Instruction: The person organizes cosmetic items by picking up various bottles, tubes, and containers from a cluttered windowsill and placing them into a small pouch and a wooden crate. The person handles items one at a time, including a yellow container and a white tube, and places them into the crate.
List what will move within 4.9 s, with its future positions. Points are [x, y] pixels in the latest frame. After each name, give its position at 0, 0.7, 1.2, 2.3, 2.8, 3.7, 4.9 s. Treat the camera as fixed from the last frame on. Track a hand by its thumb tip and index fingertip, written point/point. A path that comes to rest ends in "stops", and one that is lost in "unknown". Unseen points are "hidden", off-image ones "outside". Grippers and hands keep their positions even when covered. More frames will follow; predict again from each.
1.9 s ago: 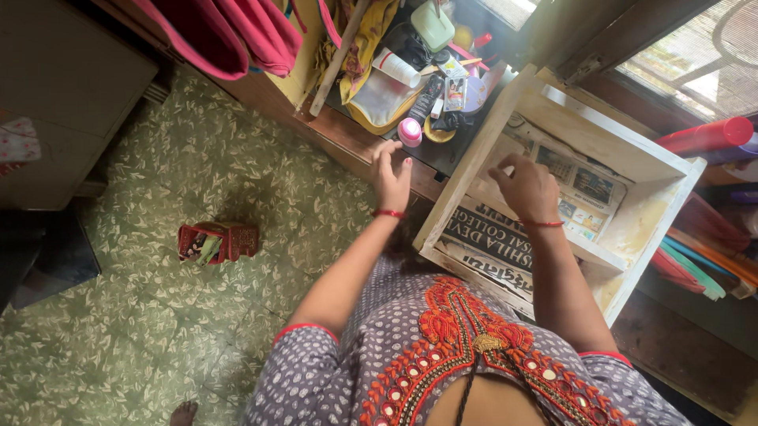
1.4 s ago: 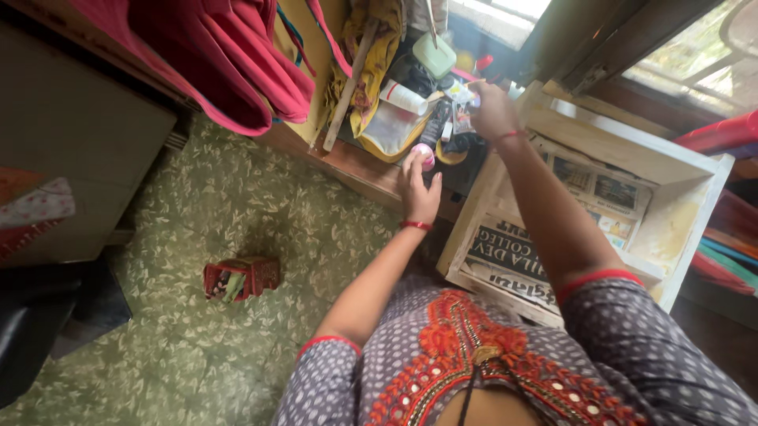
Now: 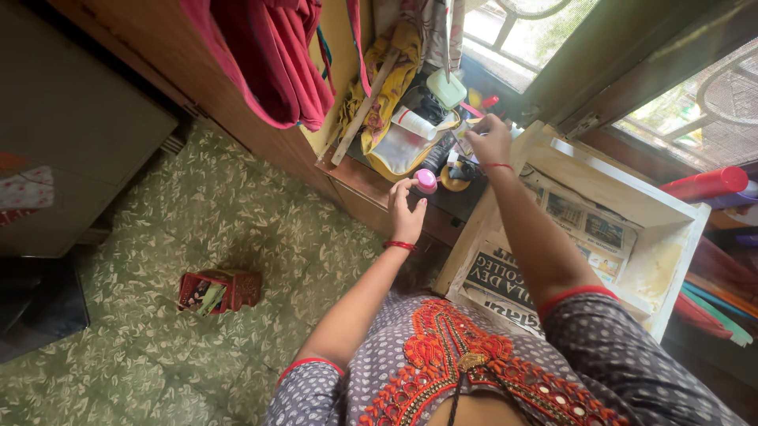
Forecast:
clear zip pouch with yellow trim: [398, 151] [398, 151] [398, 151] [421, 107] [448, 152] [530, 224] [490, 258]
small printed packets: [469, 133] [424, 182] [442, 219] [445, 214] [445, 214] [445, 214] hidden
left hand: [424, 201]/[416, 182] [424, 175]/[423, 168] [445, 216]/[439, 209] [392, 142]/[397, 145] [408, 113]/[436, 105] [486, 222]/[483, 203] [460, 233]/[459, 203]
right hand: [467, 132]/[475, 130] [435, 182]/[444, 182] [457, 158]/[456, 154] [452, 121]/[458, 123] [483, 206]/[488, 207] [558, 209]/[561, 190] [514, 189]/[500, 185]

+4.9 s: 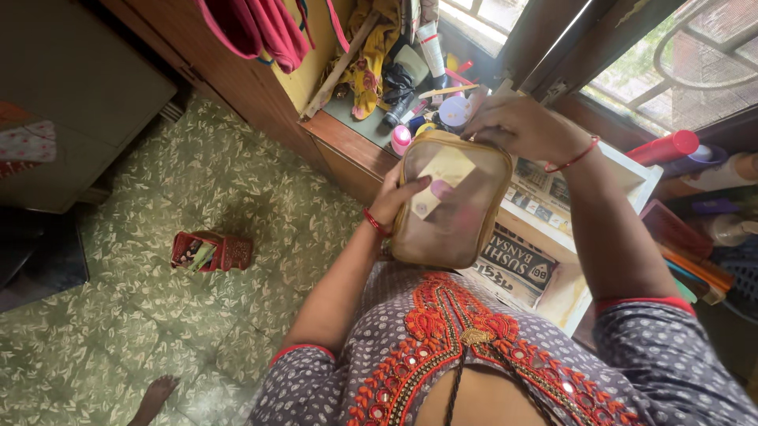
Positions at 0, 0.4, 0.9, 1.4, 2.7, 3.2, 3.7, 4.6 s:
clear zip pouch with yellow trim: [450, 201] [442, 200] [388, 172] [403, 156] [451, 169] [449, 183] stops
left hand: [427, 182]/[429, 155] [413, 173]/[424, 160] [346, 169]/[360, 151] [358, 151]/[381, 135] [412, 210]/[430, 156] [406, 212]/[434, 166] [413, 193]/[445, 163] [411, 195]/[453, 171]
right hand: [480, 137]/[466, 133] [471, 135]/[463, 129] [467, 178]/[450, 169] [462, 167]/[471, 151] [458, 183]/[458, 178] [458, 217]/[456, 207] [462, 213]/[448, 205] [501, 202]/[469, 185]

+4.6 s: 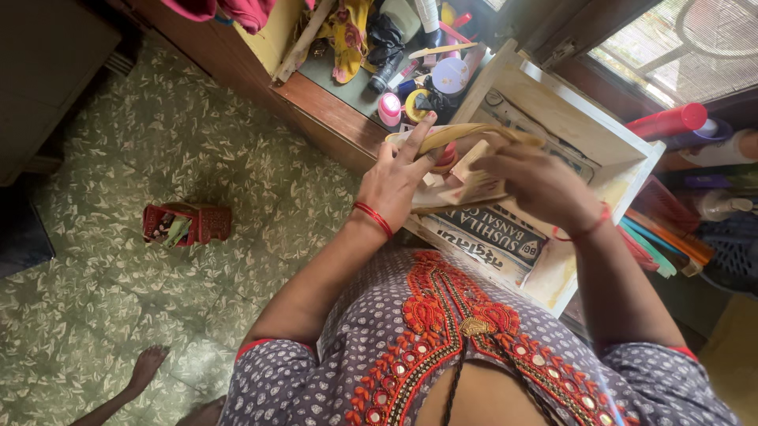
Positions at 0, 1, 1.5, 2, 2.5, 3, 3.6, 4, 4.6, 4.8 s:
clear zip pouch with yellow trim: [459, 166] [461, 173] [459, 176] [447, 170] [372, 122] [355, 103] [368, 108] [371, 117] stops
flat wooden stick: [442, 50] [442, 50] [442, 50] [442, 50] [440, 43] [412, 77] [381, 113] [362, 135] [363, 120] [364, 120]
thin pink stick: [455, 34] [455, 34] [455, 34] [455, 34] [455, 34] [455, 34] [455, 34] [457, 42] [450, 39] [435, 48]
left hand: [407, 176]/[456, 149] [413, 177]/[452, 147] [416, 182]/[452, 161] [396, 180]/[426, 153] [327, 166]/[327, 105] [326, 149]/[318, 90] [344, 159]/[338, 103] [338, 161]/[337, 107] [342, 161]/[343, 109] [342, 162]/[346, 115]
right hand: [510, 185]/[475, 166] [463, 202]/[459, 165] [471, 197]/[447, 170] [455, 177]/[444, 169] [467, 35]/[448, 30] [424, 56]/[423, 58] [358, 127]/[341, 117] [465, 50]/[467, 40] [457, 40]/[457, 40] [477, 17]/[480, 17]

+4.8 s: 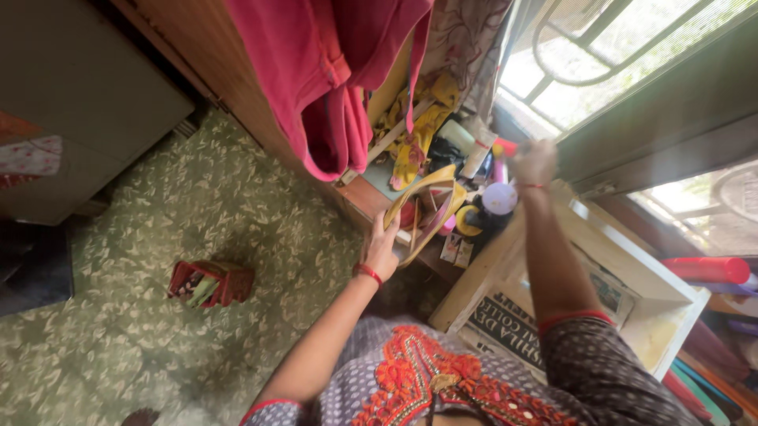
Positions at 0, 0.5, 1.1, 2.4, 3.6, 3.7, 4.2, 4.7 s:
thin pink stick: [482, 164] [441, 197] hidden hidden hidden hidden hidden hidden
black-handled scissors: hidden hidden hidden hidden [501, 182] [495, 186] [507, 159] [423, 214]
left hand: [387, 249]/[399, 210] [396, 252]/[402, 207] [407, 249]/[400, 208] [407, 252]/[397, 205] [412, 257]/[403, 210] stops
right hand: [521, 147]/[523, 147] [461, 192]/[452, 190] [516, 161]/[519, 160] [476, 191]/[479, 191] [503, 194]/[509, 171] [500, 198]/[505, 180] [516, 161]/[516, 157] [441, 211]/[428, 205]

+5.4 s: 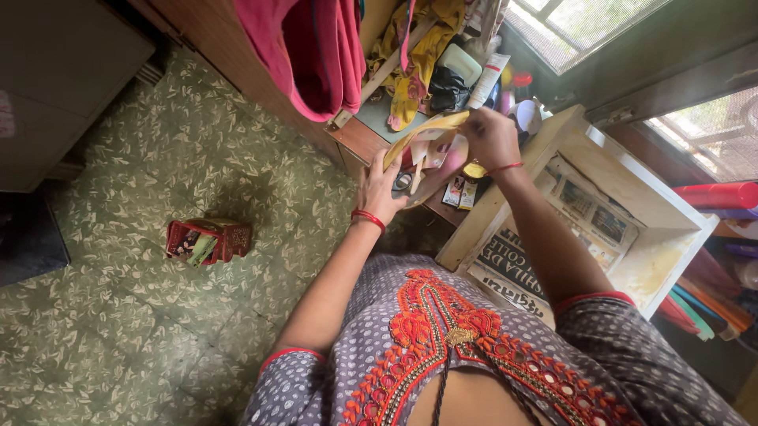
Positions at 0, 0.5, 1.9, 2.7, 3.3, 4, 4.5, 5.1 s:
clear zip pouch with yellow trim: [429, 157] [422, 150] [421, 138] [415, 158] [417, 159] [418, 165] [418, 164] [407, 168]
small pink bottle: [452, 160] [450, 160] [427, 127] [436, 147] [425, 141] [425, 145] [430, 148] hidden
black-handled scissors: [403, 182] [399, 180] hidden [418, 162] [411, 163] [411, 164] [417, 166] [410, 166]
crumpled black plastic bag: [447, 90] [447, 90] [447, 90] [447, 90] [448, 96] [494, 37] [395, 50] [376, 110]
left hand: [407, 200]/[400, 148] [403, 198]/[395, 145] [375, 188]/[387, 140] [384, 170]/[404, 156] [375, 168]/[396, 151] stops
right hand: [467, 120]/[471, 115] [440, 164]/[450, 155] [389, 169]/[390, 163] [443, 117]/[442, 116] [446, 97]/[450, 84] [519, 30]/[521, 22] [429, 75]/[427, 64] [381, 117]/[365, 100]

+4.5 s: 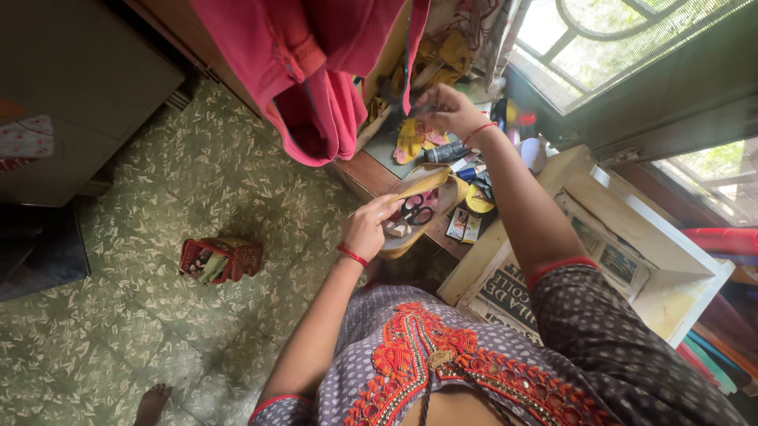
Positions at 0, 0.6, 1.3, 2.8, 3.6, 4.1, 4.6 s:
clear zip pouch with yellow trim: [417, 209] [406, 212] [401, 204] [412, 217] [427, 207] [436, 228] [434, 224]
small pink bottle: [428, 199] hidden hidden hidden [432, 196] [444, 217] [443, 216]
black-handled scissors: [416, 212] [409, 210] hidden hidden [420, 207] [432, 225] [429, 223]
crumpled black plastic bag: [400, 97] [378, 150] [389, 155] stops
crumpled black plastic bag: [502, 189] [502, 189] [502, 189] [502, 189] [502, 189] [485, 164] [412, 153]
round container with lavender lid: [532, 154] [532, 154] [532, 154] [532, 154] [524, 149] [499, 138] [416, 128]
left hand: [377, 216]/[402, 201] [374, 215]/[397, 199] [369, 217]/[393, 198] [376, 222]/[401, 194] [386, 218]/[412, 194] [397, 220]/[425, 207] [397, 221]/[423, 208]
right hand: [432, 121]/[431, 110] [385, 157]/[369, 140] [397, 137]/[375, 130] [401, 220]/[394, 220] [505, 151]/[518, 142] [484, 138]/[512, 126] [405, 157]/[416, 110]

